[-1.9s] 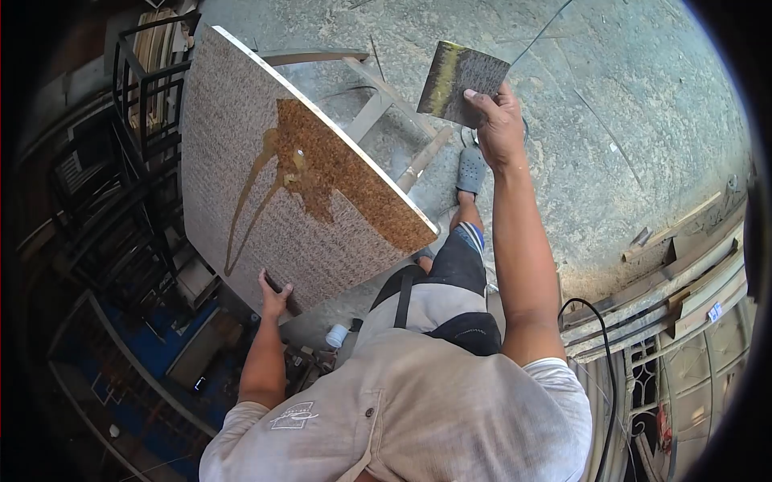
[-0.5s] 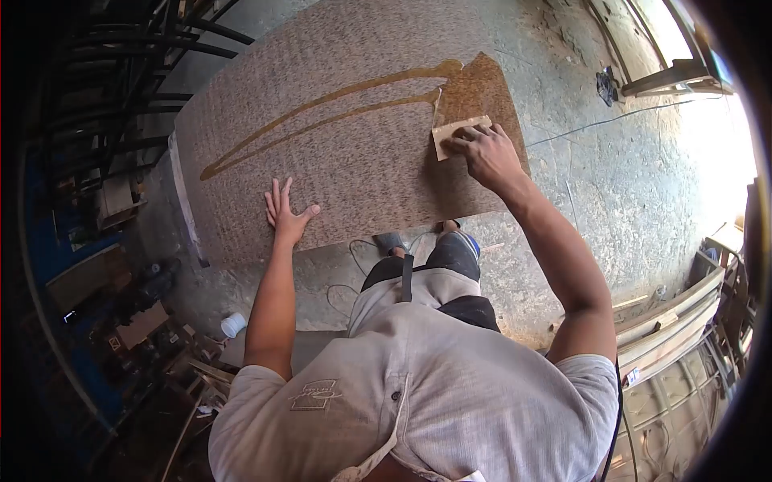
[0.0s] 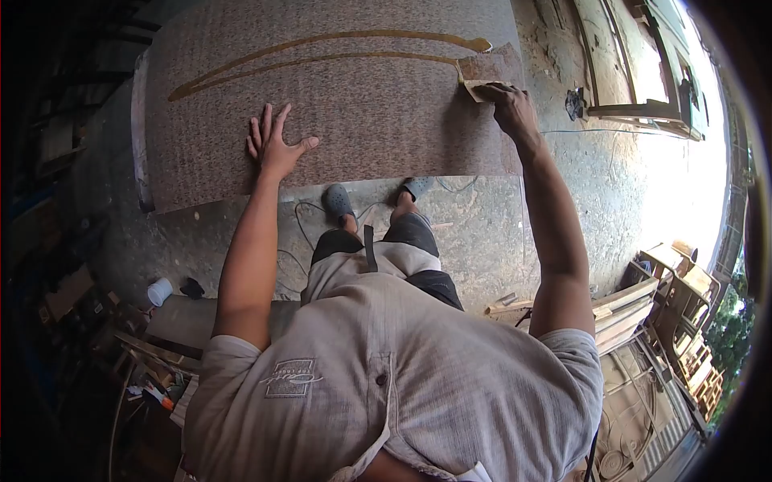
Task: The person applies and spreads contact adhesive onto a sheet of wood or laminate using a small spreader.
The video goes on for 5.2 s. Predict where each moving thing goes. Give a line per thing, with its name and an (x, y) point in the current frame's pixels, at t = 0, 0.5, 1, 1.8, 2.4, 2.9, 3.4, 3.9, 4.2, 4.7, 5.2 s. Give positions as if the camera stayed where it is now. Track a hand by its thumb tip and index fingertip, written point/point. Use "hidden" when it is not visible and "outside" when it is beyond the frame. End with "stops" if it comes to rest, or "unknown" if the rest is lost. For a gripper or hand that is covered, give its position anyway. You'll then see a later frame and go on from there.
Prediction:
small square adhesive spreader: (482, 90) (479, 159) (444, 77) (458, 98) (455, 91) (401, 74) (423, 99) (389, 151) (366, 47) (375, 48) (378, 170)
left hand: (317, 143)/(287, 106) (315, 143)/(285, 109) (318, 146)/(287, 113) (318, 142)/(288, 109) (288, 123)/(277, 104) (282, 121)/(274, 101) (285, 123)/(277, 103) (275, 125)/(272, 105) (270, 130)/(269, 110) (270, 129)/(271, 110) (266, 130)/(262, 111)
right hand: (498, 97)/(477, 87) (492, 168)/(482, 153) (456, 84)/(436, 76) (472, 103)/(453, 94) (452, 97)/(448, 79) (405, 81)/(384, 78) (437, 103)/(416, 96) (386, 161)/(385, 145) (372, 56)/(358, 50) (390, 50)/(369, 47) (390, 179)/(374, 165)

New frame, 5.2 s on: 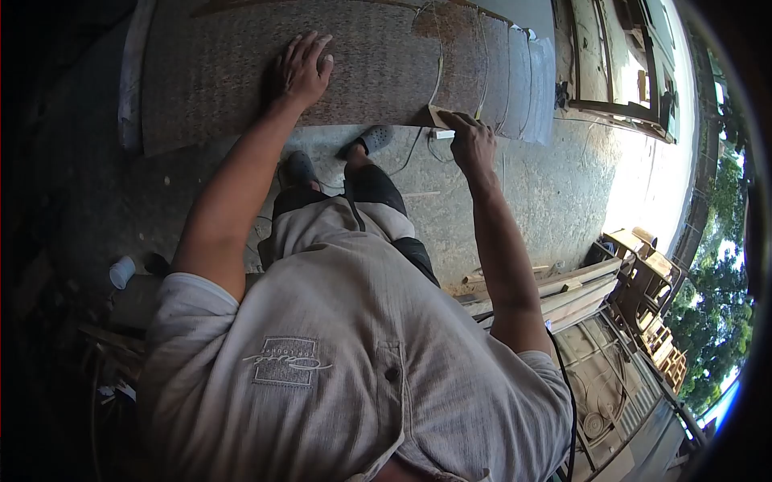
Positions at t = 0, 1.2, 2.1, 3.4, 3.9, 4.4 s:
small square adhesive spreader: (446, 118) (425, 44) (355, 50) (328, 66) (449, 18) (458, 103)
left hand: (326, 58)/(325, 37) (311, 58)/(306, 38) (297, 58)/(296, 41) (271, 42)/(281, 32) (294, 54)/(293, 40) (293, 50)/(295, 38)
right hand: (458, 128)/(443, 113) (438, 50)/(418, 41) (372, 53)/(347, 46) (338, 80)/(324, 56) (464, 32)/(439, 13) (464, 109)/(450, 97)

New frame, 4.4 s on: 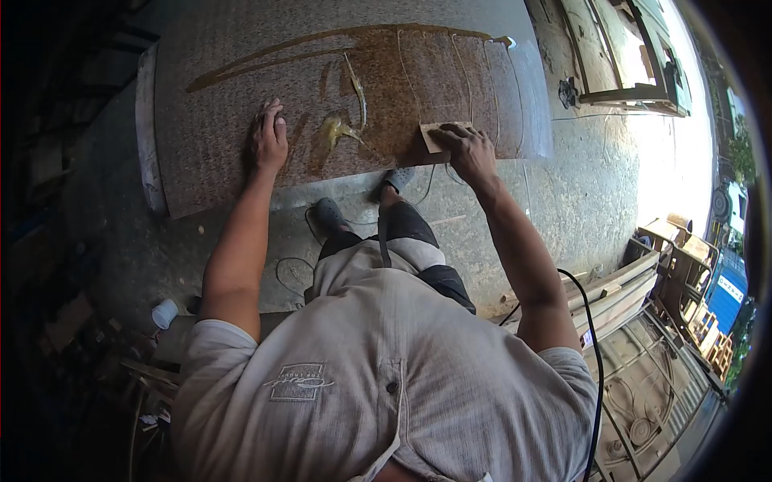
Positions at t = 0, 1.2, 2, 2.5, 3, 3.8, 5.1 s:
small square adhesive spreader: (443, 136) (472, 173) (501, 92) (513, 157) (488, 114) (521, 158) (494, 132)
right hand: (449, 141)/(434, 131) (481, 181)/(466, 170) (515, 98)/(498, 87) (508, 166)/(503, 154) (502, 113)/(483, 105) (532, 166)/(519, 150) (509, 141)/(493, 129)

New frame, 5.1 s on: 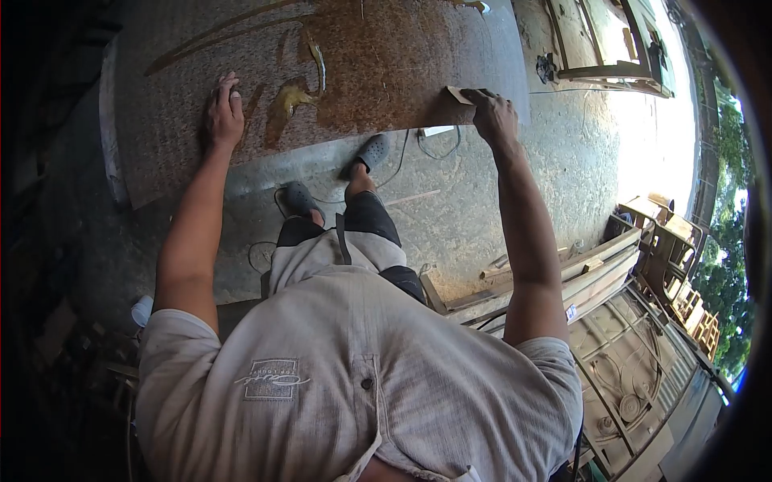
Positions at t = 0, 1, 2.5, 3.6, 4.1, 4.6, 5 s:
small square adhesive spreader: (466, 95) outside (363, 4) (325, 18) (301, 2) (319, 104) (299, 183)
left hand: (234, 91)/(235, 79) (229, 89)/(231, 77) (228, 90)/(230, 78) (223, 93)/(226, 78) (213, 93)/(216, 81) (216, 92)/(218, 78) (200, 102)/(200, 86)
right hand: (482, 105)/(464, 92) (437, 1)/outside (384, 4)/(359, 3) (337, 27)/(327, 13) (309, 2)/outside (331, 107)/(319, 99) (312, 191)/(305, 181)

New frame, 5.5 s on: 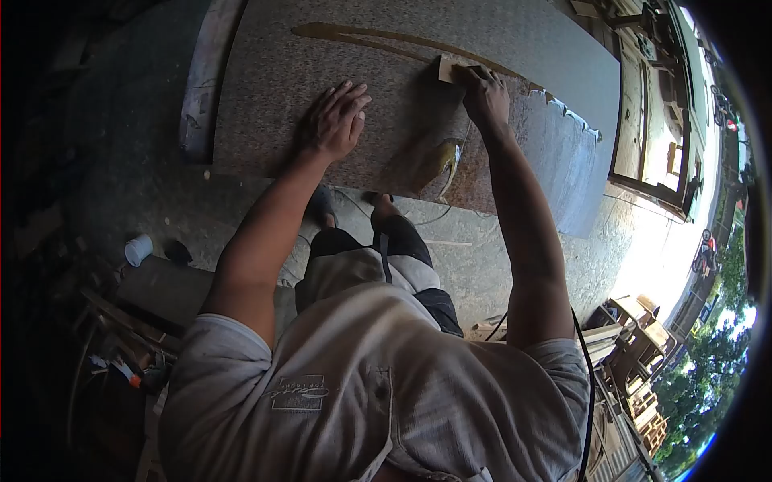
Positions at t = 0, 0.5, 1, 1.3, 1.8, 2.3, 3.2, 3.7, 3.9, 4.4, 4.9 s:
small square adhesive spreader: (457, 70) (466, 80) (432, 202) (435, 177) (438, 75) (423, 119) (378, 65) (480, 66) (463, 84) (433, 221) (484, 99)
left hand: (357, 112)/(364, 97) (359, 112)/(366, 98) (361, 110)/(369, 94) (334, 104)/(337, 83) (330, 106)/(333, 88) (331, 102)/(333, 85) (307, 96)/(312, 83) stops
right hand: (471, 83)/(455, 68) (483, 91)/(466, 75) (443, 213)/(435, 196) (432, 193)/(430, 178) (446, 82)/(423, 69) (441, 129)/(425, 116) (393, 80)/(383, 59) (492, 77)/(466, 60) (481, 95)/(460, 78) (442, 230)/(431, 213) (493, 111)/(484, 92)

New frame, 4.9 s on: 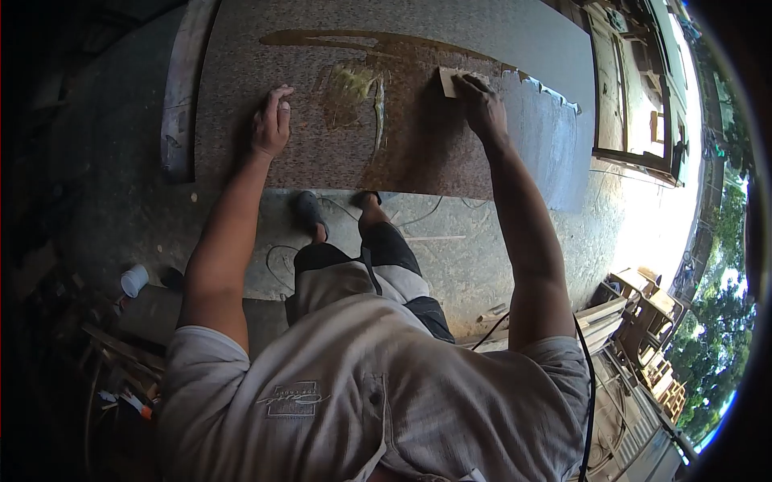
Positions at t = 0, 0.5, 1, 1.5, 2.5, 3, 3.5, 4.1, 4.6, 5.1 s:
small square adhesive spreader: (457, 83) (469, 94) (450, 207) (500, 79) (421, 64) (373, 43) (363, 156) (337, 46) (336, 39) (328, 155)
left hand: (283, 102)/(288, 88) (284, 101)/(289, 88) (286, 99)/(289, 86) (285, 104)/(289, 91) (270, 104)/(272, 87) (265, 101)/(268, 86) (261, 101)/(264, 82) (239, 111)/(242, 93) (236, 109)/(238, 92) (242, 110)/(242, 91)
right hand: (468, 94)/(456, 77) (485, 102)/(467, 90) (467, 216)/(452, 201) (513, 93)/(497, 79) (431, 78)/(411, 59) (388, 49)/(374, 41) (373, 163)/(361, 150) (345, 56)/(337, 46) (349, 41)/(334, 34) (338, 163)/(330, 151)

